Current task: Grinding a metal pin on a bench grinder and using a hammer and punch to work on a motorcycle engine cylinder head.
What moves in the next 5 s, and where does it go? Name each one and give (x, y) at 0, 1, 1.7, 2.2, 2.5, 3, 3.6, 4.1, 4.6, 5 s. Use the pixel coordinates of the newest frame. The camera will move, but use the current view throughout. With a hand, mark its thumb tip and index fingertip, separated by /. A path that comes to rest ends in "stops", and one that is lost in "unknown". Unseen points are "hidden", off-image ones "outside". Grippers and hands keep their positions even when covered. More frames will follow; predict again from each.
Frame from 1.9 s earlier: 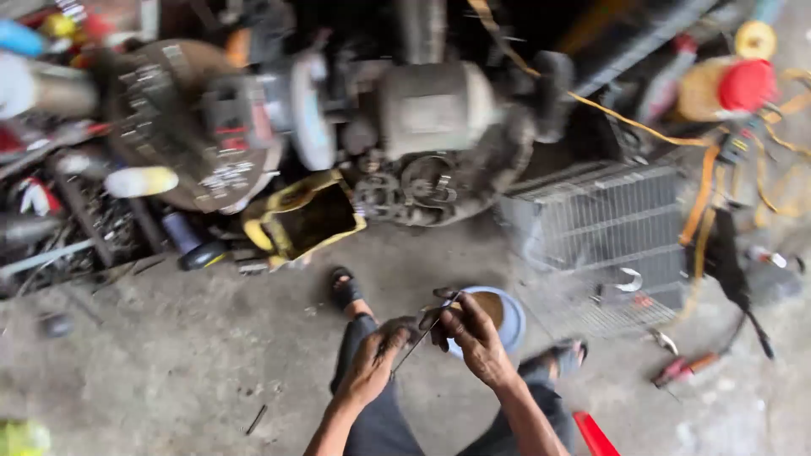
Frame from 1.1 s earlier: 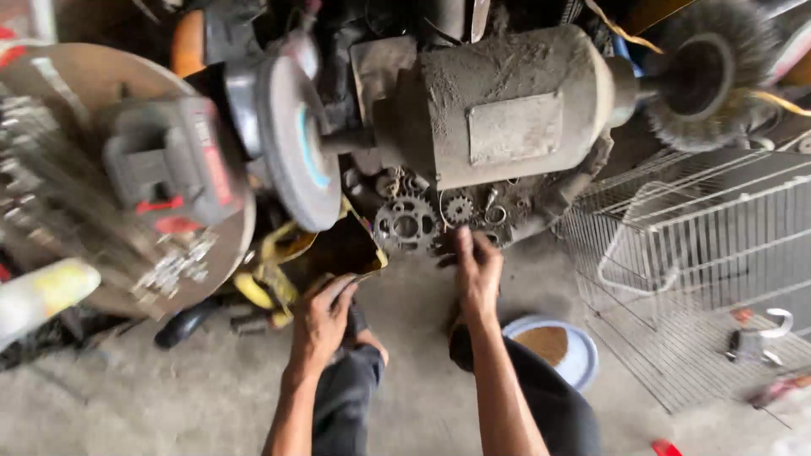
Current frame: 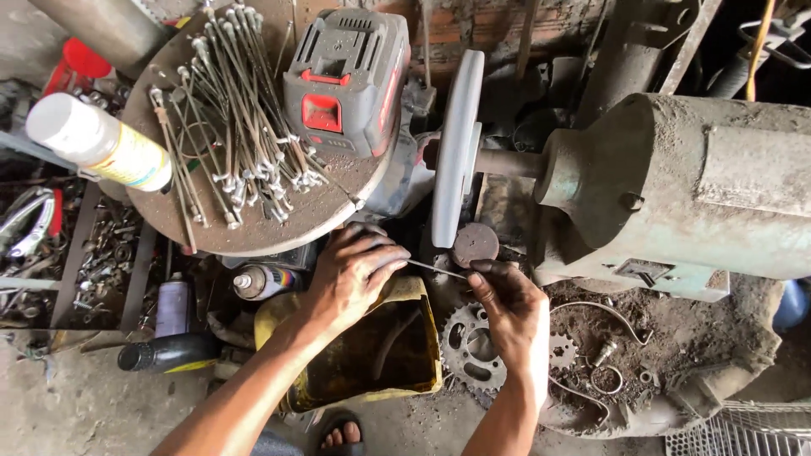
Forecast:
thin metal spoke pin: (431, 267) (439, 261) (440, 287) (463, 278) (469, 275) (466, 271) (466, 271) (462, 270) (458, 282) (437, 268)
left hand: (401, 265)/(405, 255) (412, 261)/(416, 258) (435, 293)/(441, 299) (469, 287)/(474, 291) (483, 287)/(485, 292) (473, 283)/(478, 281) (476, 286)/(471, 286) (468, 288)/(466, 288) (456, 304)/(452, 298) (405, 273)/(410, 267)
right hand: (471, 283)/(472, 266) (460, 270)/(460, 257) (454, 267)/(447, 253) (460, 269)/(463, 262) (464, 263)/(463, 258) (468, 256)/(459, 251) (471, 257)/(459, 251) (463, 261)/(458, 255) (469, 271)/(454, 266) (488, 275)/(486, 264)

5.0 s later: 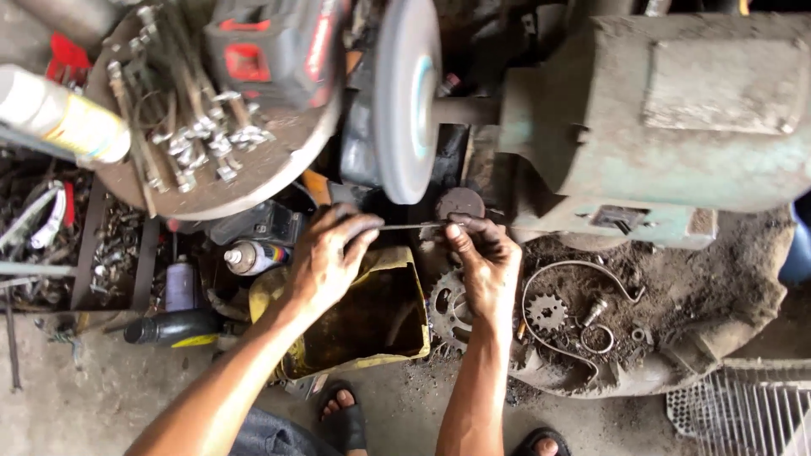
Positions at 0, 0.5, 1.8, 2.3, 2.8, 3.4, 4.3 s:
thin metal spoke pin: (403, 227) (401, 213) stops
left hand: (372, 233)/(377, 228) (367, 211)/(376, 205) (367, 196)/(379, 190) (370, 189)/(375, 187) (376, 192)/(377, 189) (379, 187)/(379, 182) (370, 192)/(373, 190)
right hand: (452, 229)/(452, 220) (445, 229)/(454, 220) (426, 228)/(428, 225) (426, 231)/(430, 228) (425, 227)/(428, 228) (429, 226)/(429, 234) (419, 226)/(428, 218)

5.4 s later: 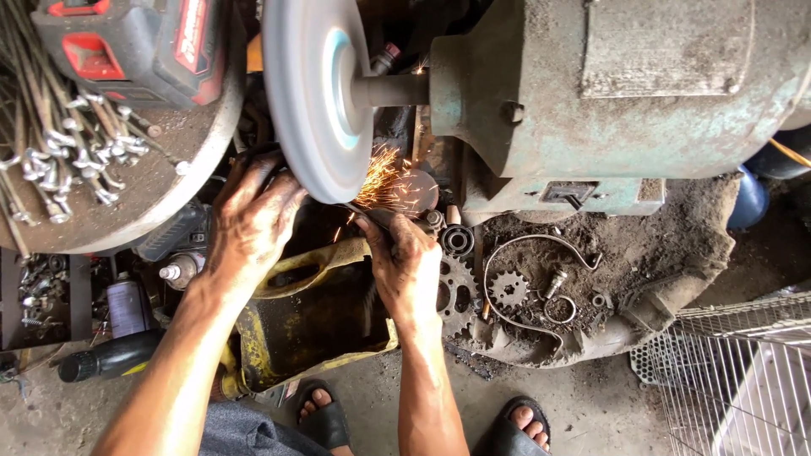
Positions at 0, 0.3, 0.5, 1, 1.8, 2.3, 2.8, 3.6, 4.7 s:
right hand: (362, 220)/(367, 219) (361, 219)/(367, 223) (363, 217)/(367, 227) (368, 218)/(374, 239) (360, 219)/(365, 217) (360, 219)/(362, 220) (366, 225)/(371, 237) (360, 223)/(369, 217) (368, 217)/(375, 229)

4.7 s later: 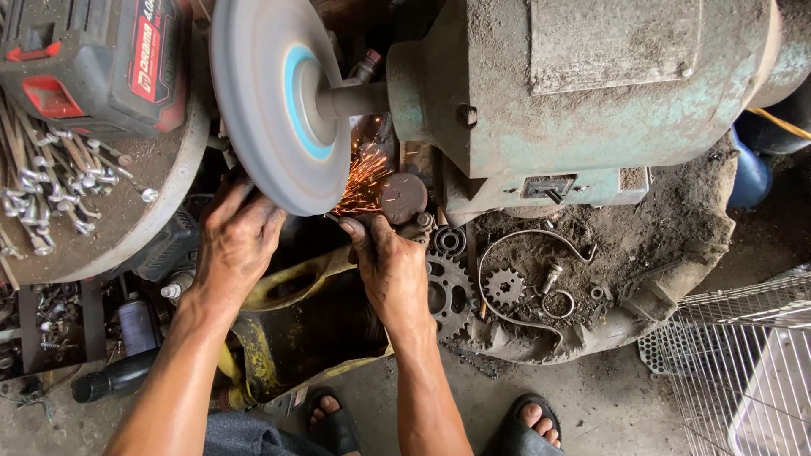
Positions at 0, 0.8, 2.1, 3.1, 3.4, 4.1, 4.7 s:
thin metal spoke pin: (323, 213) (327, 211) (325, 210) (301, 230) (261, 292) (349, 234) (351, 225)
short metal spoke offcut: hidden hidden hidden hidden (355, 268) outside outside
left hand: (285, 208)/(292, 190) (286, 208)/(290, 194) (287, 208)/(291, 193) (285, 268)/(291, 243) (247, 302)/(265, 288) (327, 235)/(337, 227) (356, 209)/(353, 201)
right hand: (348, 225)/(357, 237) (347, 228)/(355, 232) (351, 225)/(359, 244) (313, 248)/(321, 262) (371, 267)/(373, 262) (337, 235)/(343, 230) (348, 231)/(347, 229)

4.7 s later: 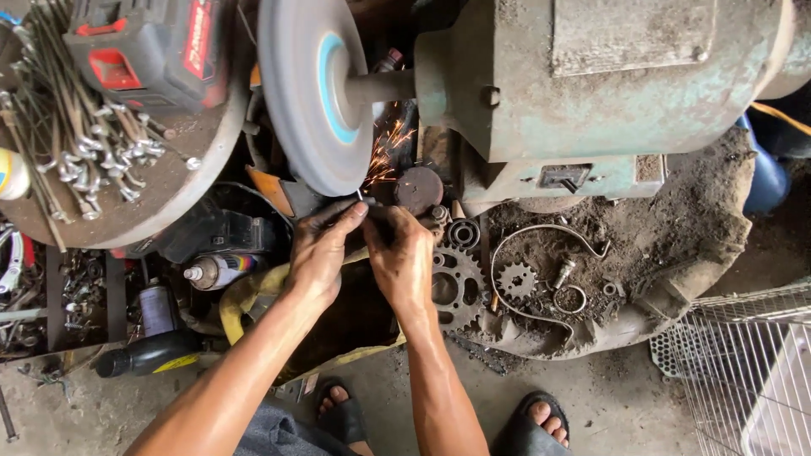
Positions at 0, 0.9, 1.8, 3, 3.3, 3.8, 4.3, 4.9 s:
thin metal spoke pin: (365, 215) (366, 216) (367, 217) (356, 245) (352, 249) (362, 295) hidden hidden
left hand: (371, 201)/(367, 193) (372, 201)/(366, 199) (369, 197)/(364, 195) (359, 260)/(343, 239) (352, 256)/(354, 250) (366, 295)/(361, 293) (357, 306)/(354, 299) (362, 304)/(360, 308)
right hand: (362, 220)/(361, 219) (367, 218)/(367, 216) (361, 220)/(366, 226) (352, 236)/(347, 245) (343, 245)/(340, 247) (468, 256)/(483, 229) (587, 214)/(602, 193) (566, 224)/(564, 221)

